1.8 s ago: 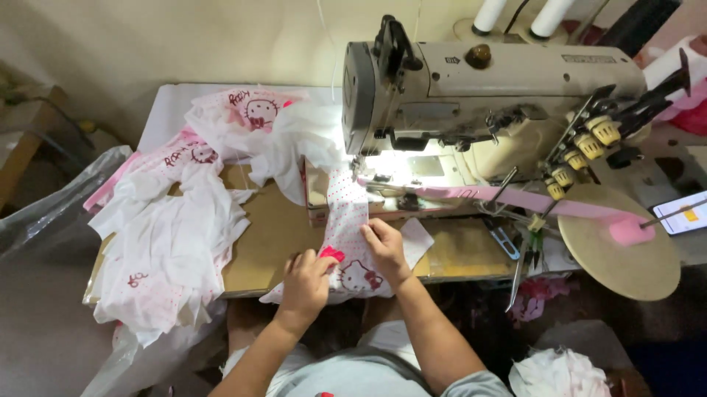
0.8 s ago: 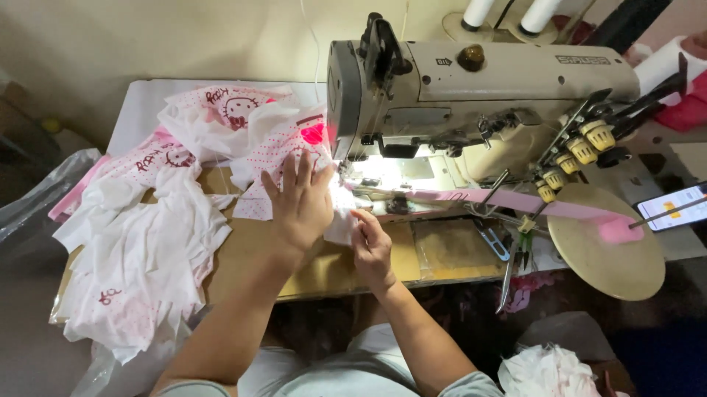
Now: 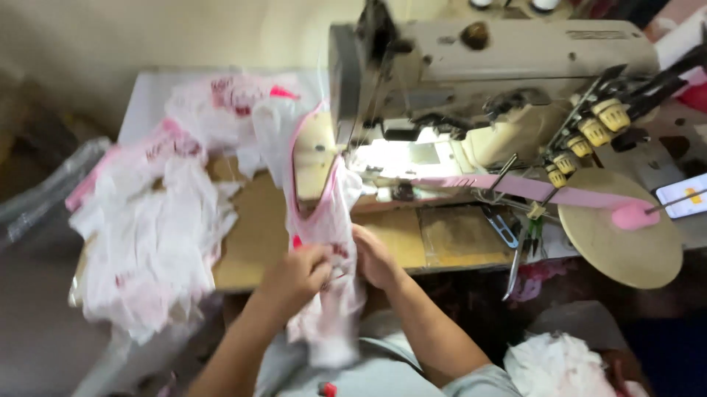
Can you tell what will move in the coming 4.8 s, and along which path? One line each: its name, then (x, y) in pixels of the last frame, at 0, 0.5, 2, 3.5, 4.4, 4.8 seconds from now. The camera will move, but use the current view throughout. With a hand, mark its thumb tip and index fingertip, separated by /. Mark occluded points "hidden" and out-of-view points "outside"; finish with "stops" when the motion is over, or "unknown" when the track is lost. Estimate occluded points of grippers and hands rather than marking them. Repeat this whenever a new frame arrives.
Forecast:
white and pink Hello Kitty garment: (320, 226) (358, 257) (312, 230) (309, 212) (283, 163) (269, 155)
left hand: (330, 267)/(335, 263) (309, 349)/(318, 345) (347, 196)/(344, 177) (288, 276)/(301, 273) (275, 152)/(278, 126) (174, 247)/(177, 241)
right hand: (348, 230)/(336, 220) (440, 250)/(422, 243) (380, 240)/(381, 244) (368, 248)/(368, 225) (327, 215)/(316, 208) (253, 198)/(247, 170)

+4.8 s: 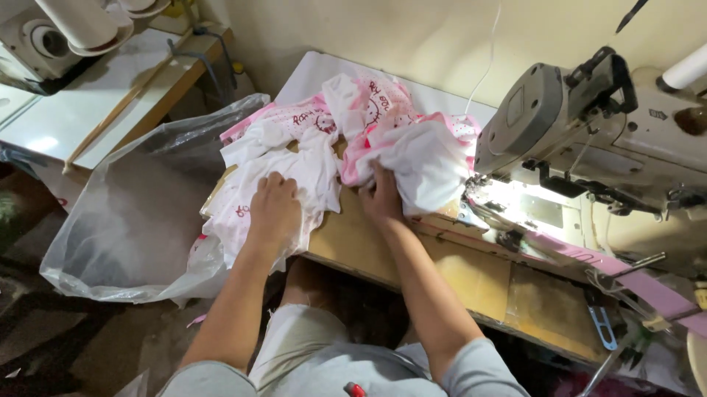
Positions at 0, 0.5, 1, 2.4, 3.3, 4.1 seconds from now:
white and pink Hello Kitty garment: (411, 157) (421, 141) stops
white and pink Hello Kitty garment: (271, 193) (361, 261) (304, 240) (416, 213) (417, 207) (453, 205)
left hand: (290, 201)/(293, 198) (372, 339)/(369, 317) (271, 136)/(274, 127) (451, 225)/(471, 219) (455, 214)/(463, 205) (426, 237)/(430, 239)
right hand: (364, 188)/(371, 161) (357, 208)/(370, 186) (395, 276)/(392, 271) (457, 271)/(457, 273) (465, 268)/(464, 274) (455, 241)/(466, 229)

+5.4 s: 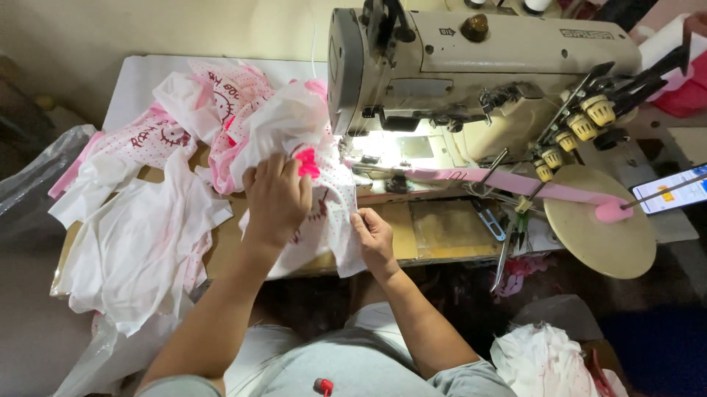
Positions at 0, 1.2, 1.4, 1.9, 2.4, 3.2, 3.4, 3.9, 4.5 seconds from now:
white and pink Hello Kitty garment: (309, 193) (283, 126) (300, 215) (347, 235) (239, 224) (305, 221) (308, 220) (306, 207) (303, 188)
left hand: (305, 177)/(297, 169) (287, 130)/(278, 127) (312, 266)/(305, 276) (313, 343)/(323, 322) (221, 273)/(221, 283) (341, 193)/(336, 169) (336, 186)/(335, 164) (331, 184)/(326, 156) (333, 222)/(333, 208)
right hand: (355, 214)/(351, 224) (350, 203)/(354, 181) (354, 221)/(332, 221) (424, 244)/(417, 242) (280, 279)/(283, 253) (379, 228)/(377, 233) (377, 225)/(376, 226) (354, 229)/(354, 232) (355, 222)/(353, 213)

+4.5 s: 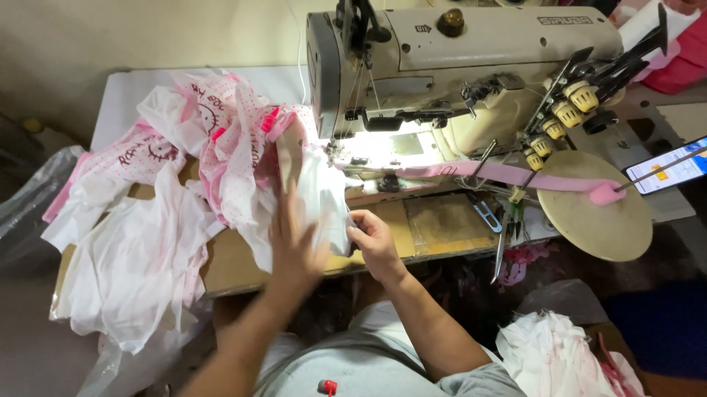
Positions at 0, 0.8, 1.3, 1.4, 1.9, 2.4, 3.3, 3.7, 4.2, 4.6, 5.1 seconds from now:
white and pink Hello Kitty garment: (293, 198) (273, 160) (279, 155) (275, 154) (257, 128) stops
white and pink Hello Kitty garment: (133, 262) (133, 262) (133, 262) (133, 262) (133, 262) (133, 262) (132, 266) (203, 290) outside (247, 328) (268, 265)
left hand: (324, 231)/(320, 218) (268, 184)/(273, 167) (259, 188)/(252, 188) (250, 168)/(241, 171) (266, 183)/(239, 155) (271, 212)/(257, 184) (212, 251)/(203, 232) (288, 287)/(297, 279) (295, 272)/(291, 258) (316, 238)/(322, 221) (247, 167)/(245, 164)
right hand: (348, 228)/(345, 219) (347, 214)/(341, 199) (348, 243)/(344, 234) (347, 244)/(345, 235) (360, 241)/(355, 237) (357, 243)/(354, 241) (351, 240)/(343, 238) (279, 266)/(284, 216) (291, 331)/(266, 315) (288, 259)/(297, 239) (309, 259)/(290, 238)

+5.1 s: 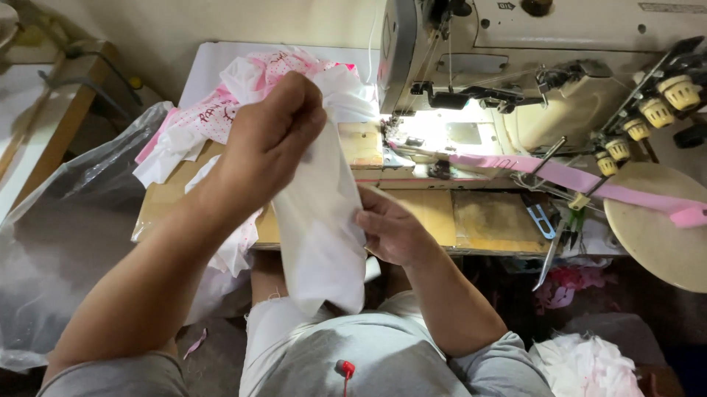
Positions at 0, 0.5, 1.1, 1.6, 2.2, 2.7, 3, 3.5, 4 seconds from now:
white and pink Hello Kitty garment: (318, 215) (343, 200) (346, 177) (360, 168) (370, 200) (373, 207) (350, 195) (353, 142) (346, 103)
left hand: (318, 114)/(316, 111) (360, 118)/(360, 110) (386, 158)/(386, 138) (317, 160)/(312, 149) (338, 232)/(349, 232) (345, 234)/(359, 217) (340, 181)/(343, 162) (367, 128)/(366, 109) (356, 95)/(360, 86)
right hand: (356, 217)/(341, 195) (386, 206)/(386, 213) (405, 220)/(402, 229) (395, 209)/(396, 217) (391, 214)/(389, 202) (391, 184)/(389, 190) (397, 200)/(391, 206) (389, 189)/(390, 191) (391, 167)/(386, 149)

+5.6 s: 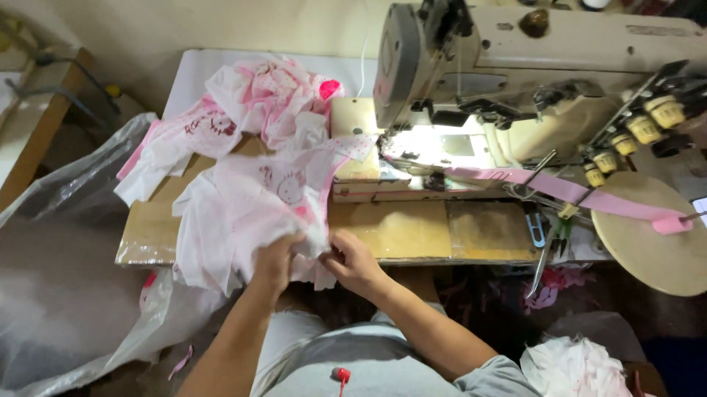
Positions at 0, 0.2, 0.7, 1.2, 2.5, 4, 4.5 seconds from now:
white and pink Hello Kitty garment: (276, 204) (320, 189) (349, 206) (360, 181) (333, 155) (323, 138) (323, 138)
white and pink Hello Kitty garment: (204, 237) (204, 237) (204, 237) (204, 237) (204, 237) (239, 213) (271, 195)
left hand: (304, 243)/(305, 241) (336, 175)/(349, 177) (373, 178)/(369, 152) (377, 210)/(378, 178) (337, 147)/(337, 138) (182, 122)/(185, 124) (193, 141)/(197, 136)
right hand: (323, 256)/(324, 241) (349, 233)/(349, 230) (414, 222)/(411, 224) (410, 243)/(411, 244) (385, 176)/(383, 168) (319, 227)/(316, 205) (323, 183)/(330, 180)

